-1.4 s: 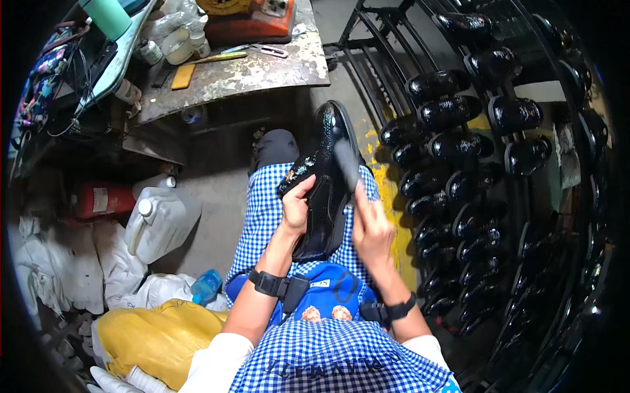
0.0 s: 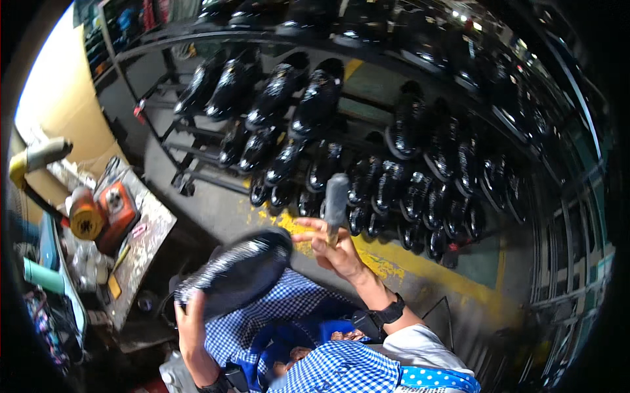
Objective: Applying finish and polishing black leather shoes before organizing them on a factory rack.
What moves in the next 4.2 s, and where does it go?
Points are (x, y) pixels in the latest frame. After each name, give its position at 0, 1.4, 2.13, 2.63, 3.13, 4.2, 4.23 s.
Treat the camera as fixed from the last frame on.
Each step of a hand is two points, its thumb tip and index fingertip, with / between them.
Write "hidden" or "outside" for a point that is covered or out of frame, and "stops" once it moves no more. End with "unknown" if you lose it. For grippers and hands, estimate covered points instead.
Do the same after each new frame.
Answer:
black leather loafer: (236, 273) (360, 117) stops
black leather loafer: (407, 123) (407, 123) (334, 174) (159, 182) (104, 168) (131, 181) (138, 181)
gray-tipped finishing tool with brass handle: (336, 208) (427, 138) (402, 217) (212, 168) (136, 151) (172, 200) (181, 203)
left hand: (196, 288)/(188, 277) (285, 268)/(284, 268) (239, 268)/(246, 265) (207, 281)/(210, 283) (202, 283)/(201, 282) stops
right hand: (311, 242)/(302, 221) (411, 140)/(403, 157) (366, 243)/(358, 221) (210, 183)/(197, 208) (132, 161)/(123, 177) (166, 218)/(165, 184) (173, 221)/(175, 186)

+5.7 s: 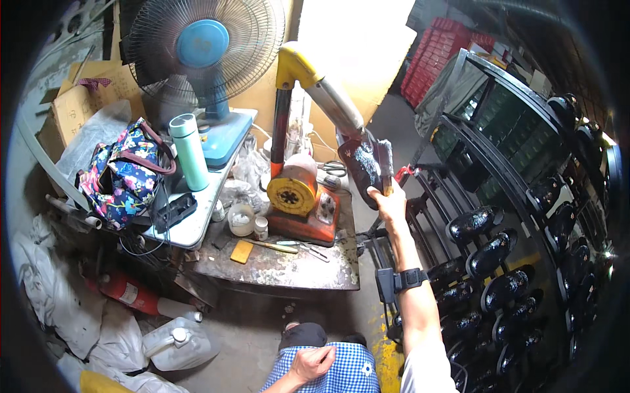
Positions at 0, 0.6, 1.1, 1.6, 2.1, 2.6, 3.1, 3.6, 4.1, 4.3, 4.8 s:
black leather loafer: (364, 167) (495, 345) (529, 382) (525, 367) stops
black leather loafer: (528, 392) (528, 392) (528, 392) (528, 392) outside (425, 371) (388, 379) (386, 383) (385, 383) (384, 382) (382, 378)
gray-tipped finishing tool with brass handle: (386, 167) outside outside hidden outside outside outside outside outside outside outside
left hand: (332, 352)/(332, 350) (320, 347)/(322, 349) (325, 346)/(327, 346) (329, 346)/(330, 344) (327, 350)/(327, 350) (385, 369)/(380, 343) (358, 382)/(358, 377) (356, 379)/(357, 375) (354, 379)/(353, 375) (353, 378)/(349, 376) (351, 375)/(352, 377)
right hand: (371, 190)/(380, 181) outside/(476, 385) outside outside outside outside outside outside stops

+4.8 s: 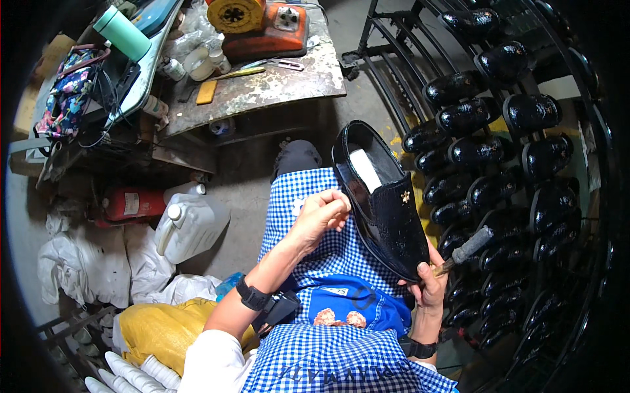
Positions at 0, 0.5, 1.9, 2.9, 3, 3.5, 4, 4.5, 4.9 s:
black leather loafer: (382, 201) (388, 210) (386, 193) (386, 194) (386, 193) (410, 222) (381, 208) (433, 240) (531, 307)
gray-tipped finishing tool with brass handle: (466, 251) (489, 239) (436, 195) (456, 203) (469, 210) (511, 249) (464, 240) (432, 316) (482, 368)
left hand: (347, 203)/(349, 207) (366, 218)/(363, 193) (382, 222)/(379, 220) (382, 225)/(381, 217) (387, 228)/(382, 213) (386, 216)/(399, 218) (394, 254)/(399, 241) (407, 264)/(412, 248) (397, 226)/(405, 217)
right hand: (421, 265)/(420, 235) (449, 252)/(439, 221) (389, 230)/(392, 231) (417, 235)/(419, 243) (432, 236)/(430, 246) (492, 235)/(483, 235) (444, 247)/(461, 222) (444, 286)/(471, 273) (489, 336)/(494, 331)

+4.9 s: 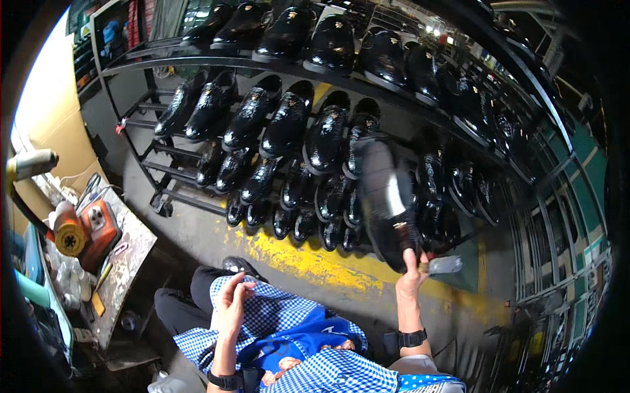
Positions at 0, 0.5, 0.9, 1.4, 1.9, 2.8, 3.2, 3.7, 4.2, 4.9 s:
black leather loafer: (387, 204) (405, 157) stops
black leather loafer: (433, 172) (433, 172) (433, 169) (431, 195) (273, 272) (261, 281) (434, 195) (435, 166) (434, 162) (434, 162)
black leather loafer: (463, 187) (463, 187) (463, 187) (463, 187) (463, 187) (463, 187) (463, 187) (463, 187) (460, 183) (433, 201)
gray-tipped finishing tool with brass handle: (440, 265) (421, 171) (456, 190) (446, 249) (380, 247) (372, 267) (463, 254) (462, 188) (487, 211) (436, 261)
left hand: (241, 284)/(243, 273) (250, 290)/(252, 282) (251, 293)/(254, 284) (249, 292)/(254, 285) (183, 278)/(207, 265) (211, 308)/(203, 265) (273, 277)/(271, 263) (264, 284)/(268, 276) stops
right hand: (405, 251)/(409, 242) (412, 182)/(414, 188) (442, 187)/(432, 195) (434, 249)/(421, 250) (349, 281)/(334, 248) (339, 284)/(333, 257) (438, 245)/(439, 234) (446, 192)/(443, 201) (470, 201)/(468, 212) (439, 256)/(426, 250)

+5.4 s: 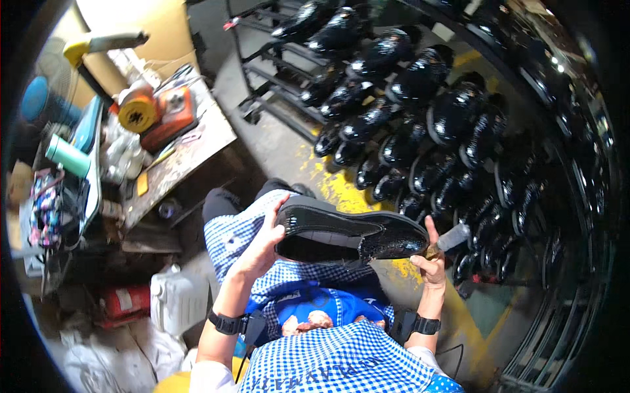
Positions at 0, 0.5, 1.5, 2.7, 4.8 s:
black leather loafer: (349, 234) (327, 240) (240, 88) (177, 52) (526, 261)
gray-tipped finishing tool with brass handle: (448, 242) (439, 231) (316, 89) (224, 36) (492, 323)
left hand: (284, 231)/(287, 196) (286, 260)/(274, 204) (242, 235)/(243, 225) (240, 242)/(241, 234) (225, 227)/(230, 220)
right hand: (411, 260)/(426, 217) (397, 253)/(412, 205) (283, 96)/(300, 105) (200, 44)/(208, 54) (496, 306)/(490, 299)

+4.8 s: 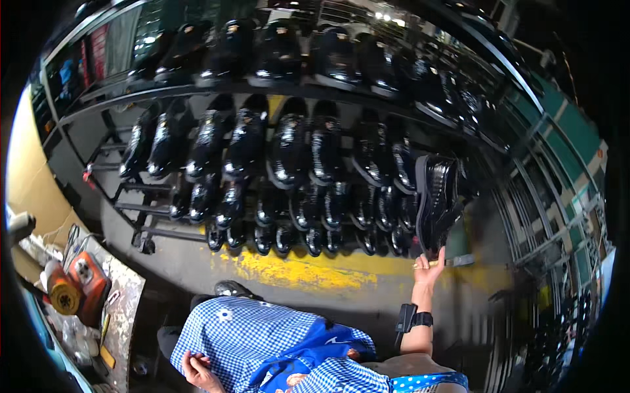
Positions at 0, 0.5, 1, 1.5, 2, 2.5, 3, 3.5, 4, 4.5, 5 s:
black leather loafer: (437, 201) (438, 164) stops
black leather loafer: (469, 177) (469, 177) (461, 172) (473, 202) (277, 225) (215, 275) (183, 339) (188, 355) (192, 349) (450, 189) (465, 171)
gray-tipped finishing tool with brass handle: (453, 261) (459, 179) (486, 192) (462, 254) (361, 241) (304, 250) (268, 261) (263, 257) (274, 272) (452, 255) (489, 199)
left hand: (189, 356)/(188, 349) (205, 341)/(199, 338) (207, 333)/(200, 330) (201, 335)/(201, 330) (208, 345)/(206, 339) (203, 349)/(201, 341) (151, 352)/(156, 331) (183, 373)/(163, 347) (166, 367)/(167, 348) (175, 354)/(175, 343) (182, 333)/(184, 325)
right hand: (444, 248)/(434, 249) (450, 182)/(446, 194) (476, 185)/(472, 195) (464, 239)/(455, 230) (345, 245)/(336, 260) (286, 266)/(289, 271) (266, 302)/(251, 277) (269, 300)/(247, 269) (261, 309)/(244, 281) (443, 238)/(431, 234) (472, 192)/(467, 196)

